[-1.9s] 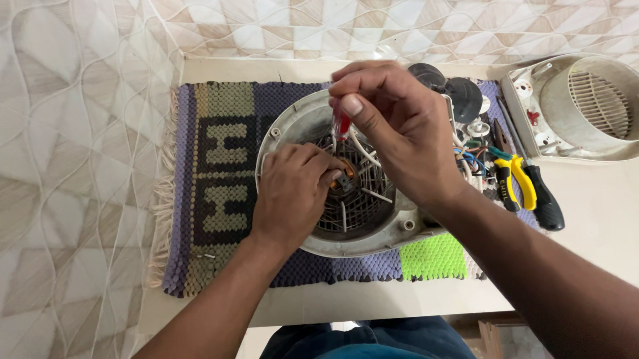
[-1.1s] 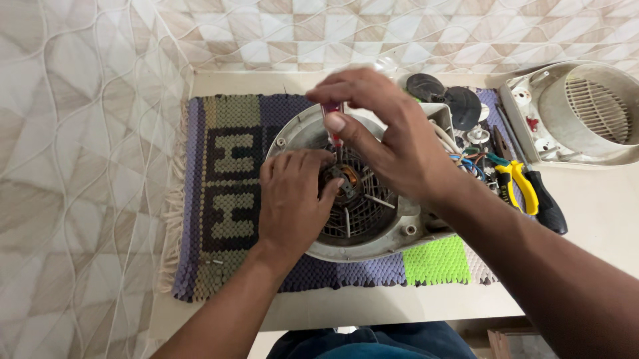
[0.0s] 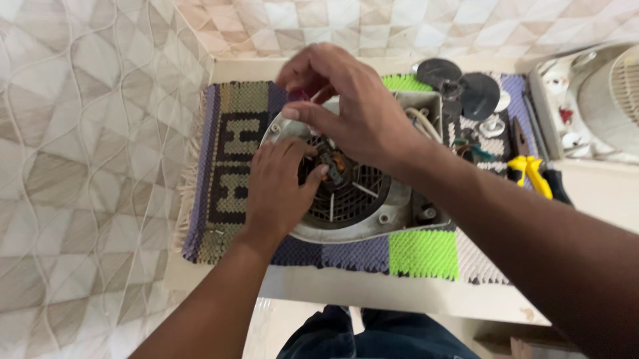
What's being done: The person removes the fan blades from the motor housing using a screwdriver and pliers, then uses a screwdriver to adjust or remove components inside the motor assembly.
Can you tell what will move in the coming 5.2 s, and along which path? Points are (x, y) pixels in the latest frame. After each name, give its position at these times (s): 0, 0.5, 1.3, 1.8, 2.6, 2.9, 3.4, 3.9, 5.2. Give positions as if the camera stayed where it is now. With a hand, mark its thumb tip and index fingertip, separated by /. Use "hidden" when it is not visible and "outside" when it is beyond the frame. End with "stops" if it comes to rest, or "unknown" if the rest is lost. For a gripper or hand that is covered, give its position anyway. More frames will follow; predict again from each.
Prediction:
red-handled screwdriver: (302, 100) (314, 123) (323, 118) (324, 111) (318, 120) (319, 114) (320, 119) (316, 120) (321, 120)
left hand: (325, 171)/(310, 156) (313, 169)/(303, 147) (318, 172)/(304, 150) (317, 171)/(306, 151) (315, 169)/(313, 145) (314, 169)/(314, 147) (317, 171)/(312, 147) (315, 170)/(310, 143) (314, 173)/(306, 143)
right hand: (286, 111)/(288, 83) (311, 107)/(296, 97) (314, 90)/(298, 86) (318, 80)/(301, 76) (304, 100)/(294, 92) (320, 81)/(302, 80) (320, 92)/(303, 80) (305, 100)/(297, 86) (312, 90)/(309, 89)

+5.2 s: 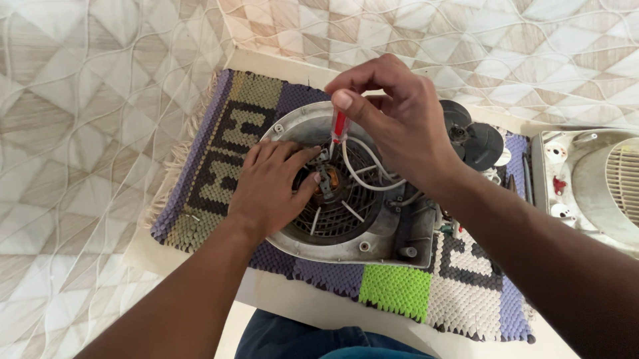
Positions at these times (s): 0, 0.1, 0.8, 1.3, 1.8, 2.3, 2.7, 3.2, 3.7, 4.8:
right hand: (339, 95)/(335, 94) (345, 89)/(332, 81) (357, 80)/(343, 71) (344, 89)/(327, 75) (345, 90)/(327, 79) (337, 91)/(326, 81) (333, 94)/(340, 81) (339, 100)/(337, 87) (335, 95)/(337, 81) (334, 98)/(333, 84)

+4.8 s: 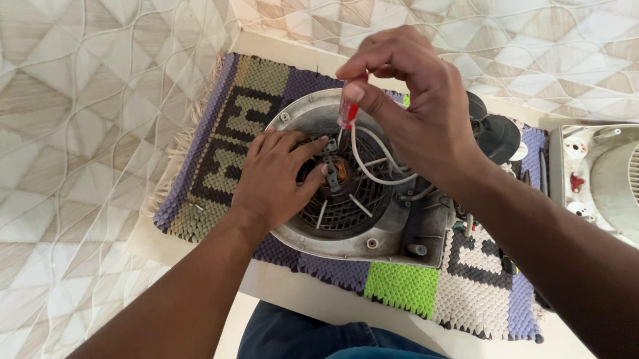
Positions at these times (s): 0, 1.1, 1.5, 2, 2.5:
red-handled screwdriver: (346, 115) (354, 108) (369, 104) (368, 93) (365, 97)
left hand: (323, 169)/(324, 138) (345, 166)/(335, 129) (355, 179)/(341, 135) stops
right hand: (339, 83)/(339, 68) (368, 80)/(356, 62) (373, 74)/(371, 59) (385, 57)/(359, 53) (380, 69)/(357, 51)

